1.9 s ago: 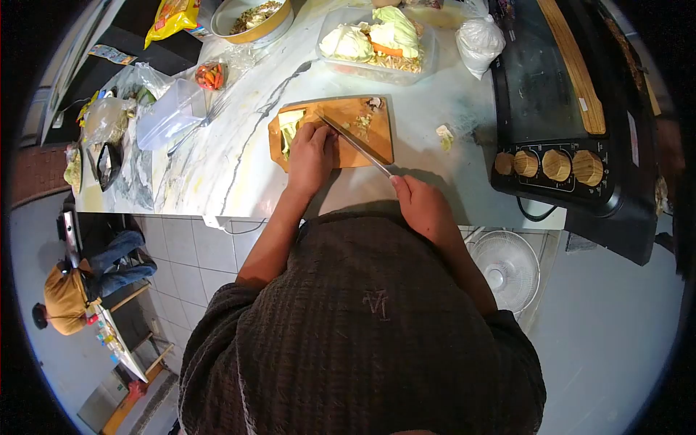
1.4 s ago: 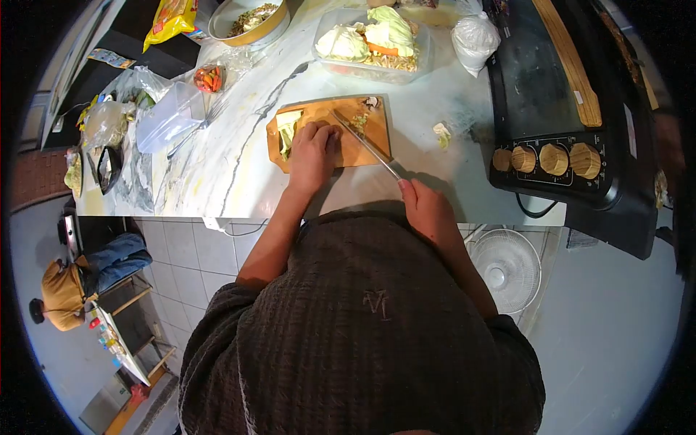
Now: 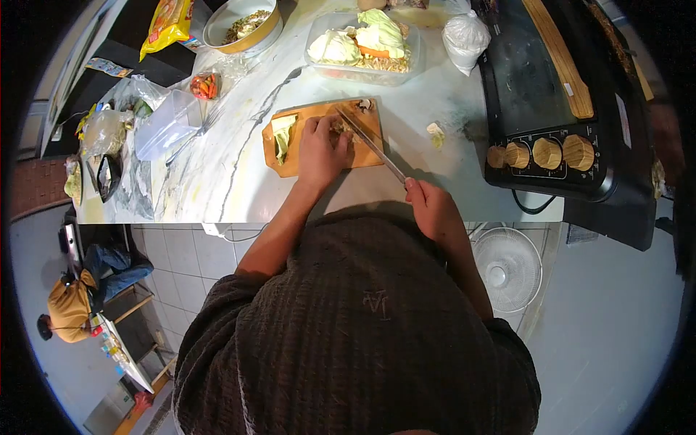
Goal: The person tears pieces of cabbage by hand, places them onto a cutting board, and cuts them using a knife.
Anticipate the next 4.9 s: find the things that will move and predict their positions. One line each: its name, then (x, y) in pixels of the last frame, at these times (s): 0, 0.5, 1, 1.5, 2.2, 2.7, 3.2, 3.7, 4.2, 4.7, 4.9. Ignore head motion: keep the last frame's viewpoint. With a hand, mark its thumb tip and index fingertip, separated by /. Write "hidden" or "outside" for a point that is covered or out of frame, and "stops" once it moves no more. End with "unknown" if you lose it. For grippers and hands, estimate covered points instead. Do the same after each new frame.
long steel kitchen knife: (378, 152) (377, 150) (385, 146) (390, 141) (413, 138) (411, 141) (406, 140) (400, 140) (402, 138) (418, 139) (417, 139)
left hand: (347, 134)/(336, 117) (354, 145)/(335, 120) (356, 139)/(343, 122) (338, 128)/(335, 125) (363, 49)/(357, 47) (361, 57)/(354, 51) (349, 94)/(349, 82) (336, 142)/(333, 121) (339, 132)/(334, 126) (369, 56)/(369, 46) (366, 57)/(361, 50)
right hand: (411, 180)/(414, 198) (407, 179)/(412, 192) (413, 177)/(417, 192) (419, 176)/(421, 192) (440, 178)/(435, 193) (436, 179)/(432, 193) (434, 178)/(430, 191) (429, 175)/(426, 189) (430, 174)/(427, 189) (442, 178)/(438, 193) (442, 179)/(435, 192)

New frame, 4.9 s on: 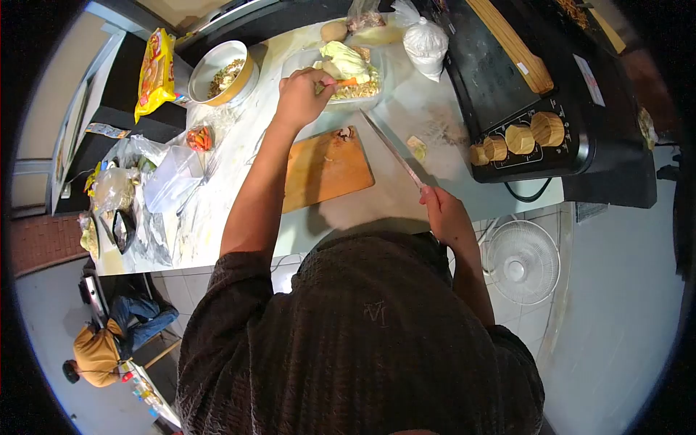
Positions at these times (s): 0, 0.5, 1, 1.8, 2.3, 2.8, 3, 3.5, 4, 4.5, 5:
long steel kitchen knife: (397, 156) (392, 153) (395, 151) (393, 153) (391, 152) (394, 152) (394, 152) (387, 154) (362, 164) (336, 157) (314, 163)
pale green cabbage leaf: (271, 172) (271, 172) (271, 172) (271, 172) (271, 172) (271, 172) (271, 172) (271, 172) (275, 175) (286, 170) (310, 175)
left hand: (334, 89)/(329, 83) (328, 81)/(327, 86) (331, 93)/(322, 88) (332, 91)/(324, 90) (331, 85)/(325, 86) (332, 92)/(327, 89) (327, 94)/(324, 90) (294, 97)/(289, 99) (276, 171)/(270, 160) (272, 164)/(277, 162) (294, 164)/(305, 160)
right hand: (426, 188)/(425, 202) (422, 185)/(422, 199) (424, 184)/(423, 198) (423, 185)/(422, 199) (421, 185)/(422, 200) (425, 186)/(424, 200) (424, 186)/(423, 201) (420, 187)/(420, 201) (393, 183)/(402, 193) (375, 179)/(381, 166) (328, 184)/(327, 176)

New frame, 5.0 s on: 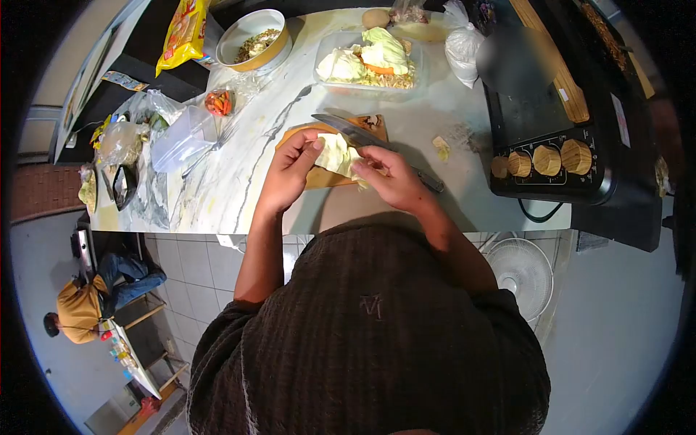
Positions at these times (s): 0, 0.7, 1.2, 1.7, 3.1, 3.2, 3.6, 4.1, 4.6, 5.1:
pale green cabbage leaf: (338, 156) (340, 167) (336, 168) (336, 162) (343, 166) (342, 167) (341, 163) (344, 165) (339, 157) (349, 143)
left hand: (321, 142)/(332, 140) (323, 164)/(327, 157) (323, 167)/(325, 157) (324, 166)/(325, 154) (331, 176)/(329, 164) (331, 176)/(328, 164) (328, 175)/(324, 167) (330, 174)/(336, 159) (331, 161)/(329, 145) (333, 148)/(328, 130)
right hand: (352, 169)/(351, 161) (349, 162)/(353, 156) (347, 165)/(352, 160) (347, 158)/(351, 154) (360, 166)/(361, 162) (358, 166)/(362, 162) (357, 159)/(356, 152) (359, 163)/(364, 160) (358, 161)/(354, 151) (364, 151)/(363, 144)

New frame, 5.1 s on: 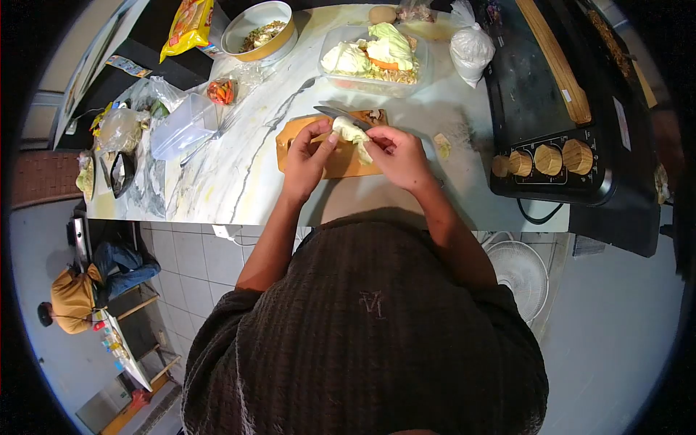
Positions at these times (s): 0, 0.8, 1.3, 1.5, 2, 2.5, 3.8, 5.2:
pale green cabbage leaf: (351, 134) (363, 146) (363, 154) (358, 149) (353, 149) (361, 151) (370, 156) (363, 153)
left hand: (335, 139)/(330, 122) (357, 159)/(354, 144) (355, 164)/(356, 136) (360, 162)/(354, 134) (341, 157)/(341, 147) (355, 159)/(351, 146) (356, 158)/(352, 150) (352, 167)/(355, 157)
right hand: (365, 143)/(365, 136) (369, 146)/(367, 135) (365, 146)/(367, 136) (361, 147)/(366, 138) (359, 153)/(361, 144) (370, 154)/(367, 144) (373, 157)/(374, 144) (374, 161)/(373, 157)

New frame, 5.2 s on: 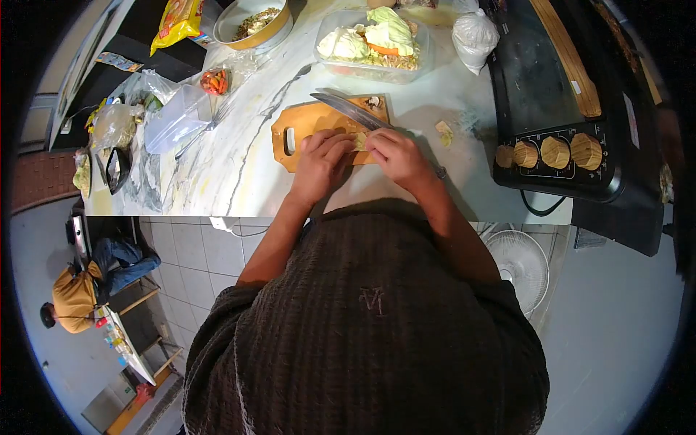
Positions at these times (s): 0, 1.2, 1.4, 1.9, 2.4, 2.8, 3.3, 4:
left hand: (351, 156)/(353, 146) (347, 167)/(350, 148) (345, 166)/(349, 150) (344, 166)/(349, 152) (356, 174)/(357, 154) (362, 172)/(359, 156) (356, 160)/(354, 154) (357, 154)/(355, 142)
right hand: (373, 150)/(372, 146) (371, 165)/(372, 155) (373, 164)/(371, 151) (371, 164)/(373, 149) (376, 164)/(372, 151) (374, 162)/(373, 154) (371, 153)/(368, 146) (361, 136)/(364, 131)

